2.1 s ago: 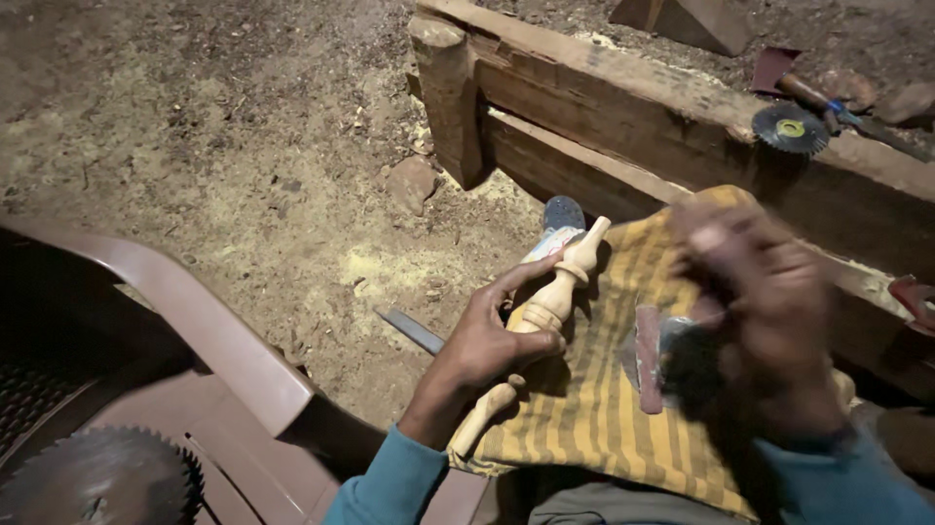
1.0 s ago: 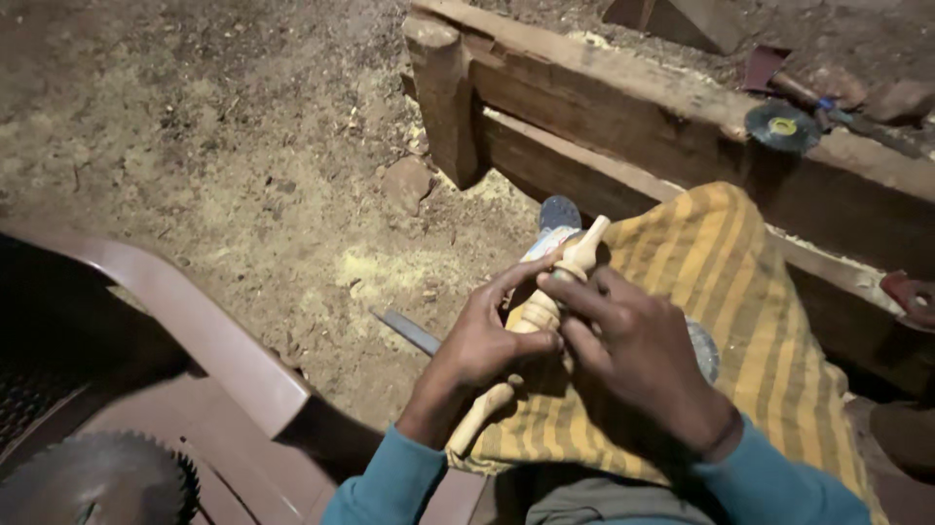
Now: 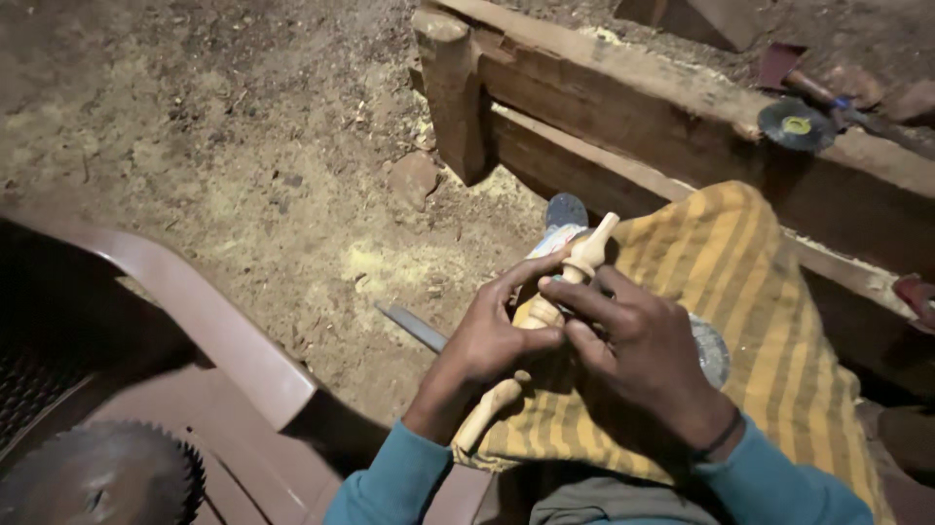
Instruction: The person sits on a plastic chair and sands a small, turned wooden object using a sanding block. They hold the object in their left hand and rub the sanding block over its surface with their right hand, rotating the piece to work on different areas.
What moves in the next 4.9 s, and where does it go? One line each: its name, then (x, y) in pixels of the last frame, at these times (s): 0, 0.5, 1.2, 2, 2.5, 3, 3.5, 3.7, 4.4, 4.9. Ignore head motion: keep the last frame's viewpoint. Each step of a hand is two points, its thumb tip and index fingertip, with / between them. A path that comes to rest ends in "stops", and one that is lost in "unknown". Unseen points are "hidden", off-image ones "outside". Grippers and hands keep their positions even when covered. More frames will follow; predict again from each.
folded red sandpaper with green backing: (557, 292) (566, 302) (568, 303) (567, 309) (576, 307) (575, 297) (588, 312) (578, 290) (581, 301) (580, 292)
right hand: (572, 326)/(550, 286) (580, 338)/(564, 296) (586, 346)/(559, 295) (579, 341)/(555, 296) (585, 339)/(561, 292) (587, 331)/(562, 282) (595, 337)/(568, 290) (592, 326)/(565, 282) stops

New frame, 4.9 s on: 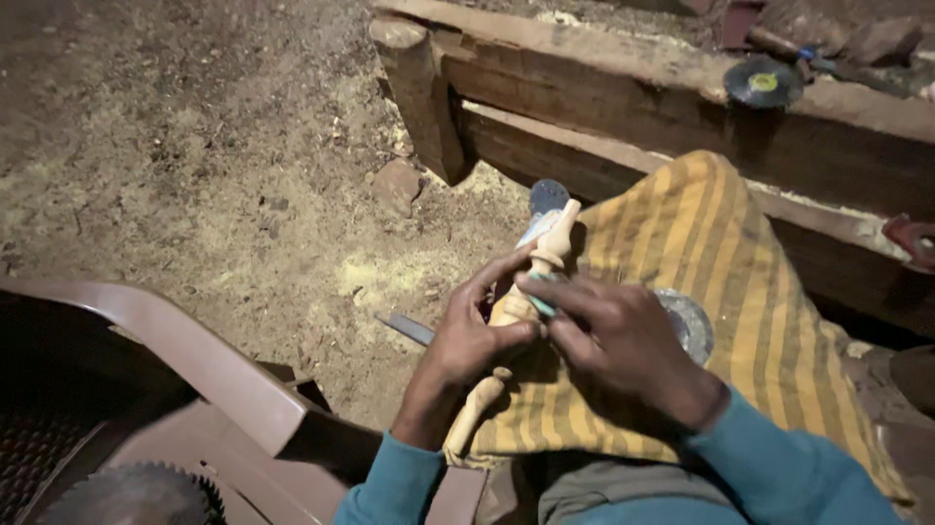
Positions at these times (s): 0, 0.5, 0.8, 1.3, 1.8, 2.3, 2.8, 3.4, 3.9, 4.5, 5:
turned wooden spindle: (510, 316) (513, 323) (512, 324) (510, 329) (510, 324) (506, 333) (504, 334) (504, 336) (506, 328) stops
folded red sandpaper with green backing: (541, 296) (536, 291) (534, 291) (544, 314) (541, 304) (530, 303) (541, 321) (537, 322) (533, 302) (543, 319) (528, 295)
left hand: (534, 336)/(532, 256) (533, 337)/(533, 257) (533, 342)/(532, 260) (530, 344)/(529, 265) (529, 344)/(525, 264) (527, 343)/(524, 265) (525, 346)/(523, 268) (525, 350)/(521, 271) (524, 342)/(523, 267) (519, 339)/(515, 257) (525, 336)/(521, 251)
right hand: (558, 323)/(523, 284) (555, 320)/(523, 280) (552, 319)/(517, 282) (556, 341)/(524, 296) (556, 331)/(525, 293) (550, 334)/(519, 288) (554, 340)/(521, 298) (549, 344)/(515, 298) (551, 328)/(517, 290) (553, 339)/(520, 299) (546, 319)/(514, 285)

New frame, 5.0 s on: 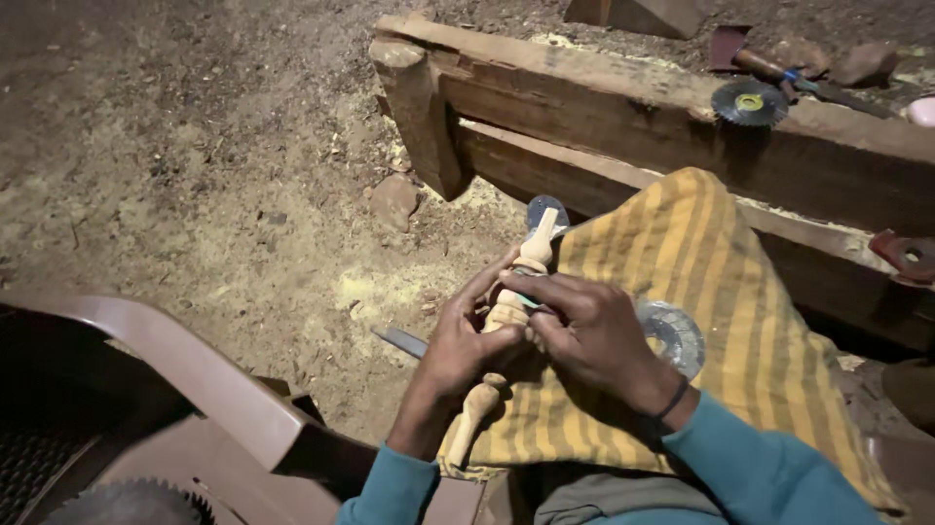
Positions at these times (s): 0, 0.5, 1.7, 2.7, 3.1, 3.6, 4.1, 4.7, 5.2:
folded red sandpaper with green backing: (526, 295) (541, 319) (531, 308) (513, 305) (525, 308) (730, 225) (648, 315) (658, 376) (669, 336)
right hand: (543, 318)/(512, 284) (551, 334)/(520, 294) (551, 327)/(523, 286) (525, 331)/(500, 294) (534, 336)/(510, 294) (721, 243)/(702, 206) (665, 321)/(655, 300) (673, 394)/(675, 375) (688, 308)/(664, 319)

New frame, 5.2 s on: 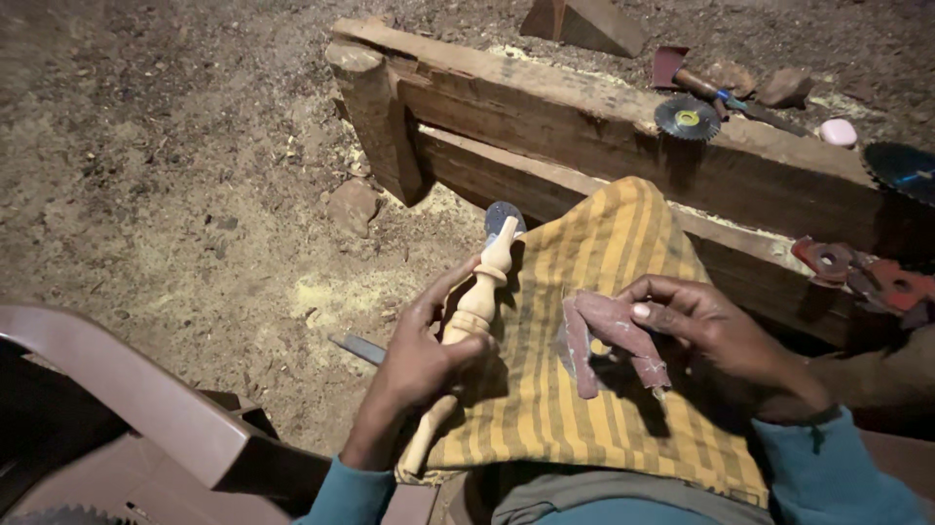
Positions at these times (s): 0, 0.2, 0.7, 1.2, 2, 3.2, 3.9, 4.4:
folded red sandpaper with green backing: (622, 334) (628, 330) (640, 325) (651, 307) (633, 315) (502, 325) (498, 332) (626, 284)
left hand: (484, 342)/(479, 264) (487, 342)/(471, 269) (494, 346)/(466, 295) (487, 334)/(461, 296) (495, 345)/(465, 302) (484, 350)/(457, 311) (489, 363)/(478, 265) (490, 367)/(484, 267)
right hand: (639, 308)/(618, 318) (641, 301)/(624, 314) (638, 293)/(619, 309) (661, 276)/(631, 286) (643, 305)/(628, 305) (508, 339)/(491, 311) (519, 362)/(494, 317) (610, 292)/(605, 268)

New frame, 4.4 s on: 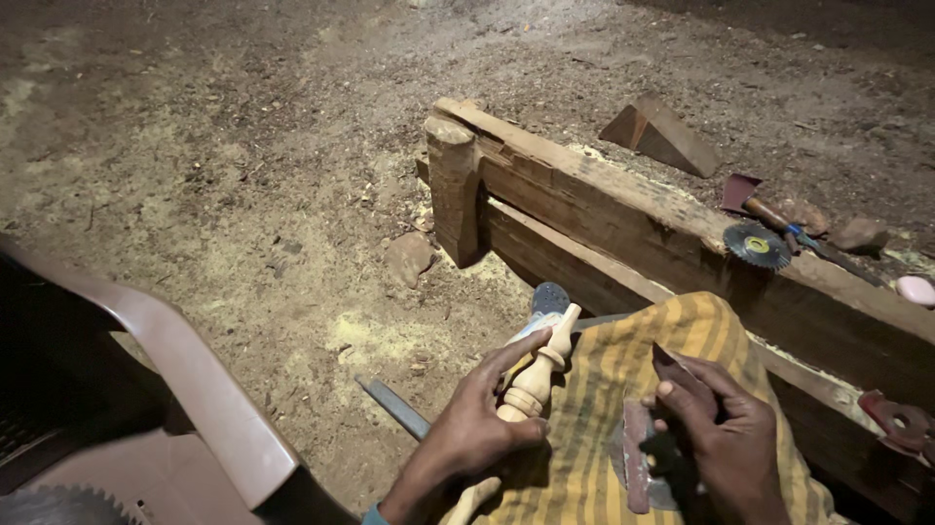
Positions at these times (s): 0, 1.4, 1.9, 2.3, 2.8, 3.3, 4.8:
turned wooden spindle: (514, 411) (517, 408) (514, 400) (512, 396) (513, 391) (515, 392) (522, 401)
folded red sandpaper with green backing: (682, 381) (651, 391) (589, 394) (538, 401) (546, 357) (546, 357) (557, 382)
left hand: (540, 435)/(547, 335) (550, 425)/(548, 333) (549, 419)/(544, 326) (540, 409)/(543, 322) (541, 405)/(542, 318) (544, 414)/(545, 331) (554, 417)/(559, 330)
right hand: (666, 385)/(662, 360) (641, 400)/(630, 377) (586, 405)/(577, 370) (555, 431)/(539, 386) (545, 406)/(530, 365) (548, 414)/(530, 375) (563, 416)/(541, 377)

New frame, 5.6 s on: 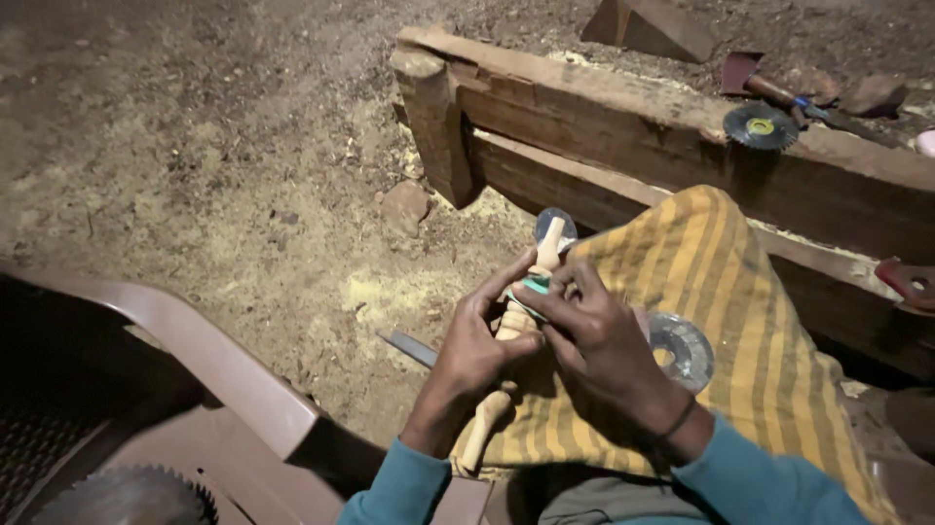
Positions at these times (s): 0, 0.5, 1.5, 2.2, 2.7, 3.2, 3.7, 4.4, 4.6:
left hand: (541, 345)/(537, 251) (538, 340)/(534, 251) (540, 339)/(536, 252) (536, 331)/(529, 243) (531, 336)/(528, 246) (526, 331)/(525, 247) (524, 331)/(520, 249) stops

